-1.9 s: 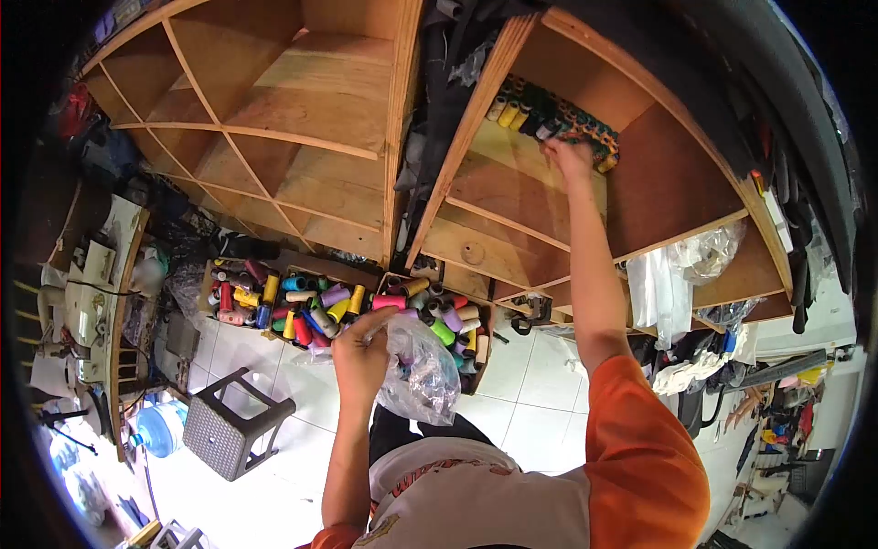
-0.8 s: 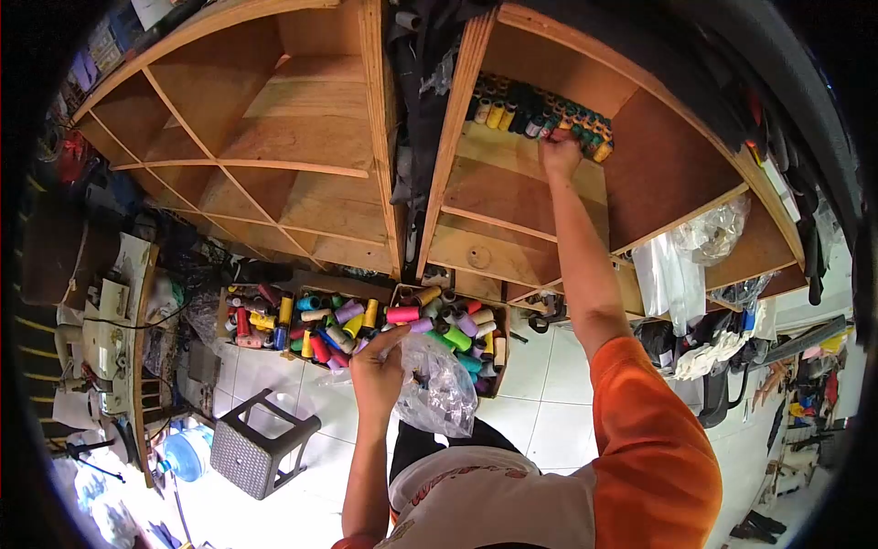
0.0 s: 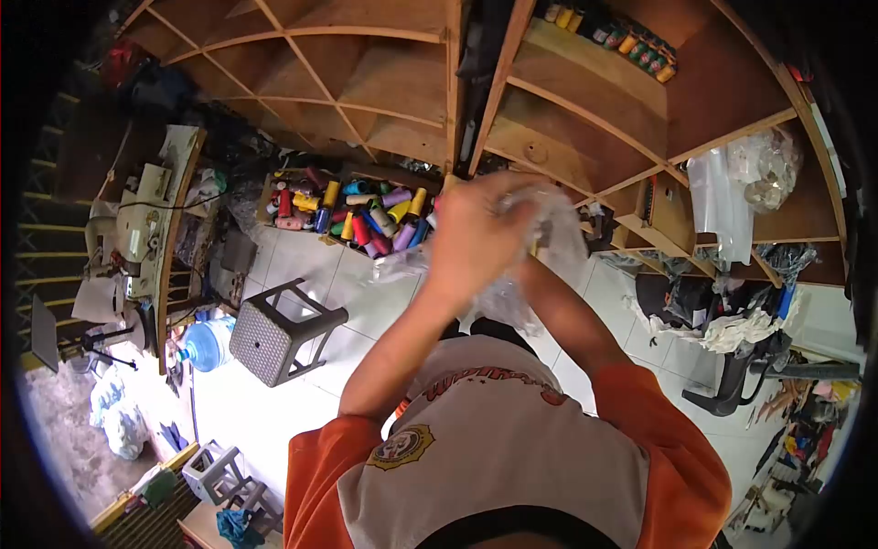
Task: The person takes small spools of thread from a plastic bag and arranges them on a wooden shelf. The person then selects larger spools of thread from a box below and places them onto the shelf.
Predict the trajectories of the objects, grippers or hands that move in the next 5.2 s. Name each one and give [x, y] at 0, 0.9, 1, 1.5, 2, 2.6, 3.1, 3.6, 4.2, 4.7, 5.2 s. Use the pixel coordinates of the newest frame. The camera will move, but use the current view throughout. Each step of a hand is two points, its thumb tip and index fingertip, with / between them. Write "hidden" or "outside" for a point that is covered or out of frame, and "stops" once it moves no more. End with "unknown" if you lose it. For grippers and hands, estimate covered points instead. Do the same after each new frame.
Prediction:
clear plastic bag: [532, 254] [456, 324] [454, 323] [452, 324] [483, 318] [544, 235] [501, 216] [499, 225] [491, 227] stops
small orange thread spool: hidden hidden hidden hidden hidden [653, 147] [625, 48] stops
small yellow thread spool: hidden hidden hidden hidden hidden [626, 128] hidden hidden [640, 72] [644, 63] [634, 51]
left hand: [526, 202]/[535, 180] [584, 314]/[605, 286] [581, 317]/[602, 289] [573, 316]/[593, 286] [529, 260]/[542, 236] [504, 165]/[512, 154] [457, 168]/[462, 157] [442, 180]/[447, 170] [436, 184]/[441, 174] stops
right hand: [461, 221]/[463, 211] [477, 210]/[470, 215] [474, 205]/[464, 211] [470, 208]/[465, 210] [474, 241]/[475, 238] [636, 136]/[630, 139] [623, 45]/[636, 52] [619, 43]/[630, 49] [644, 62]/[636, 62] [641, 57]/[652, 52] [632, 53]/[640, 53]

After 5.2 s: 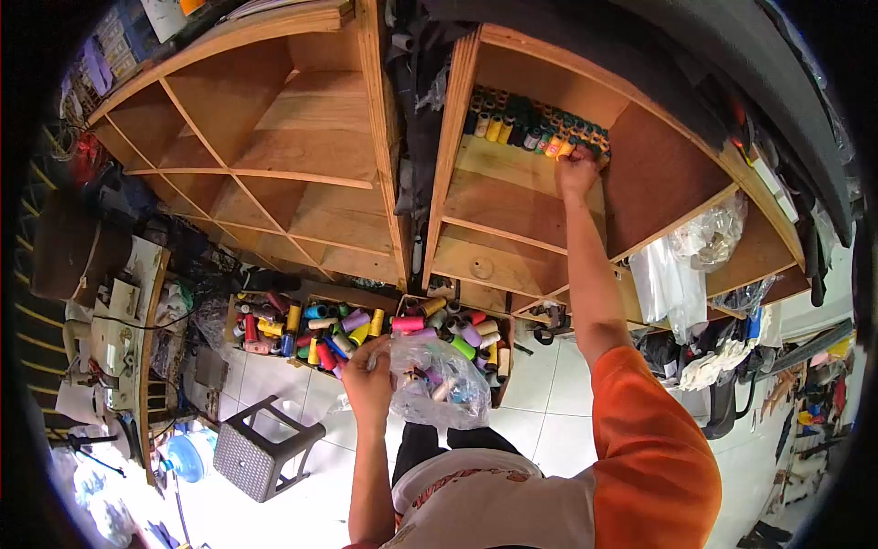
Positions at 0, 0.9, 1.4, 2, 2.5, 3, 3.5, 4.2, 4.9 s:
clear plastic bag: [438, 384] [443, 396] [422, 445] [396, 463] [414, 443] [504, 422] [475, 401] [464, 395] [471, 385]
small golden-orange thread spool: hidden hidden hidden [418, 378] [444, 397] [507, 437] [584, 167] [576, 155] [575, 155]
left hand: [385, 351]/[387, 341] [386, 360]/[389, 349] [472, 414]/[481, 391] [486, 451]/[493, 430] [494, 425]/[502, 405] [480, 371]/[488, 358] [444, 357]/[453, 346] [417, 354]/[424, 343] [436, 347]/[443, 333]
right hand: [564, 151]/[572, 149] [578, 176]/[576, 165] [412, 380]/[414, 372] [415, 384]/[416, 366] [452, 400]/[449, 389] [512, 430]/[496, 419] [587, 164]/[602, 157] [577, 158]/[593, 153] [598, 175]/[604, 172]

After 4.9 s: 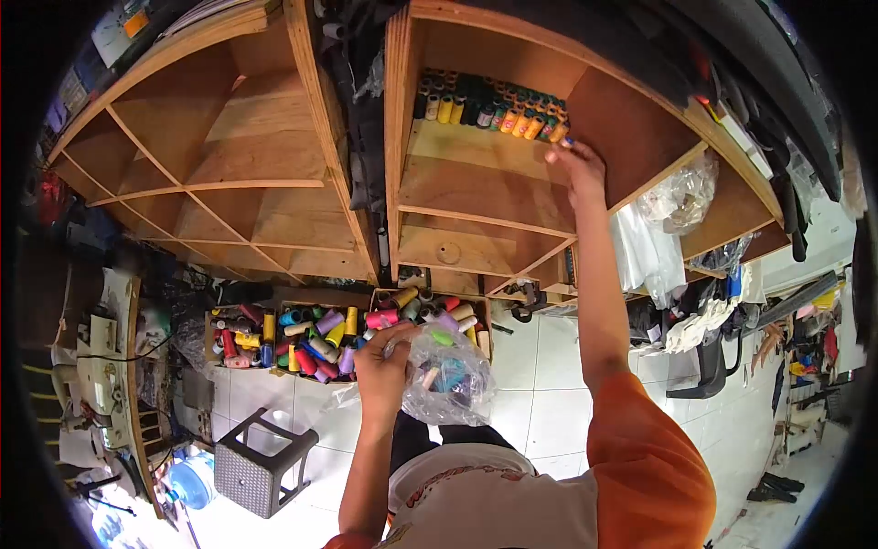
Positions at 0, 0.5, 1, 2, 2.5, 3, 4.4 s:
clear plastic bag: [446, 376] [450, 382] [438, 374] [403, 424] [386, 445] [446, 433] [410, 377]
small pink thread spool: [558, 150] [545, 133] stops
left hand: [405, 341]/[410, 326] [398, 344]/[402, 333] [390, 344]/[395, 332] [477, 409]/[485, 388] [481, 432]/[491, 410] [438, 395]/[443, 374] [349, 344]/[353, 332]
right hand: [557, 146]/[563, 142] [550, 127]/[555, 129] [547, 125]/[548, 137] [404, 367]/[404, 355] [393, 370]/[391, 356] [429, 388]/[422, 371] [550, 132]/[565, 135]

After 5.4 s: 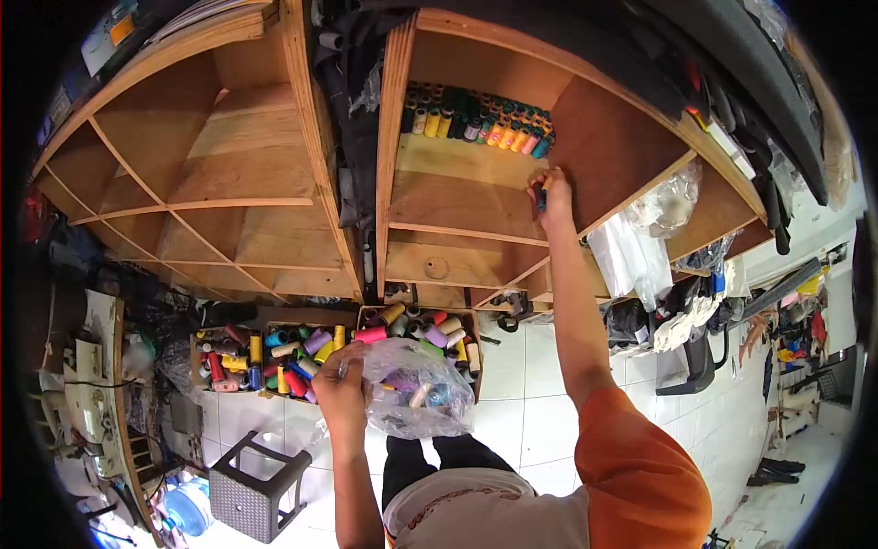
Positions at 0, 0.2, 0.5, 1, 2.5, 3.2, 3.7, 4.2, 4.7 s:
clear plastic bag: [417, 390] [423, 393] [419, 393] [410, 391] [409, 388] [408, 391] [410, 387] [401, 391] [398, 389]
small pale amber thread spool: [546, 180] [531, 164] [549, 152] hidden [549, 151] stops
small dark thread spool: [540, 199] [536, 193] [528, 184] [528, 184] [528, 184] [523, 179] [449, 146] [412, 140] [415, 136]
left hand: [356, 358]/[360, 346] [362, 361]/[367, 351] [356, 362]/[361, 352] [356, 362]/[360, 350] [351, 360]/[354, 349] [351, 361]/[355, 351] [352, 357]/[356, 349] [341, 364]/[343, 354] [340, 361]/[343, 350]
right hand: [549, 167]/[537, 168] [525, 164]/[533, 158] [538, 152]/[552, 154] [547, 154]/[548, 158] [543, 157]/[544, 158] [520, 176]/[531, 190] [443, 159]/[443, 158] [407, 136]/[412, 136] [415, 135]/[417, 136]

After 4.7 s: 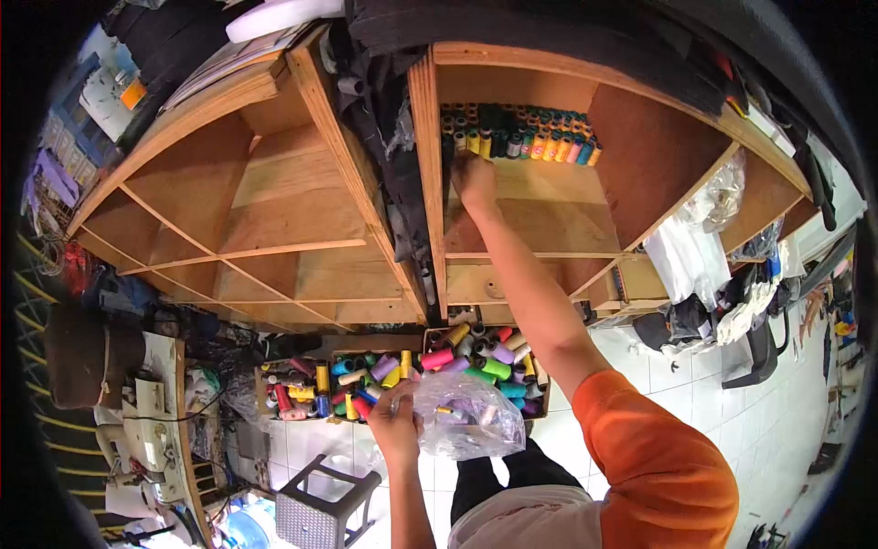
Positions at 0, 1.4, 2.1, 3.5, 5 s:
clear plastic bag: [466, 417] [504, 464] [510, 504] [519, 525] [463, 468]
left hand: [408, 394]/[410, 384] [450, 428]/[458, 409] [495, 454]/[506, 429] [509, 479]/[524, 461] [407, 422]/[410, 408]
right hand: [457, 161]/[459, 161] [447, 425]/[431, 409] [450, 448]/[438, 429] [466, 454]/[460, 428] [515, 200]/[522, 181]

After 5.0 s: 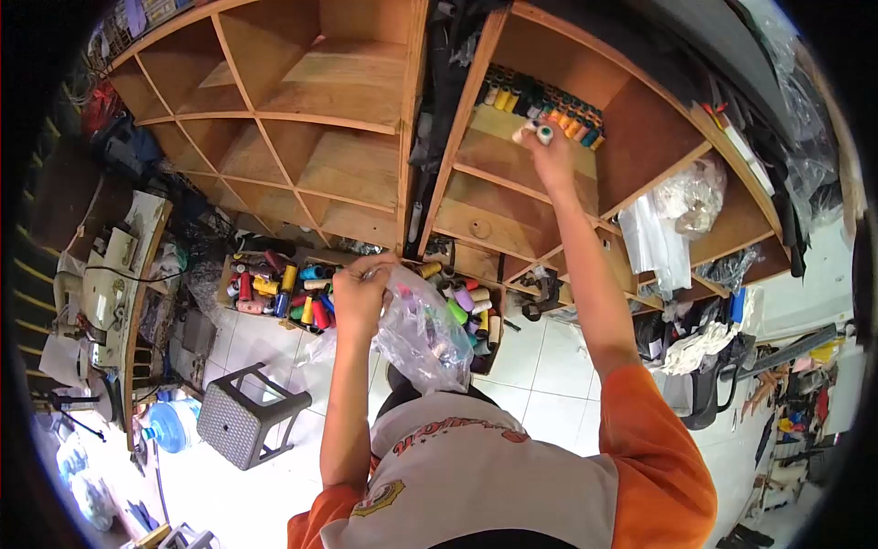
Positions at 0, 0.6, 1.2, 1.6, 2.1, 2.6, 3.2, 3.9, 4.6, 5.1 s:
clear plastic bag: [423, 334] [418, 321] [420, 317] [425, 322] [418, 323] [421, 319] [438, 309] [415, 343] [507, 308] [514, 302]
small white thread spool: [524, 133] [495, 98] [489, 100] [489, 100] [489, 100] [489, 100] [489, 100] [489, 100] hidden hidden
small white thread spool: [545, 133] [531, 120] [520, 111] [517, 121] [504, 101] [498, 105] [498, 105] [498, 105] hidden hidden
small yellow thread spool: hidden hidden hidden hidden hidden hidden hidden hidden [552, 334] [597, 298]
left hand: [387, 269]/[393, 259] [370, 273]/[377, 266] [372, 272]/[377, 263] [377, 272]/[383, 266] [370, 274]/[374, 267] [373, 268]/[378, 264] [457, 284]/[466, 264] [504, 330]/[509, 310] [510, 212]/[499, 205] [436, 307]/[440, 293]
right hand: [527, 131]/[536, 123] [488, 96]/[502, 92] [505, 105]/[510, 113] [514, 110]/[515, 110] [501, 106]/[514, 102] [501, 115]/[511, 113] [401, 303]/[394, 279] [428, 335]/[425, 319] [529, 312]/[525, 308] [585, 284]/[581, 269]

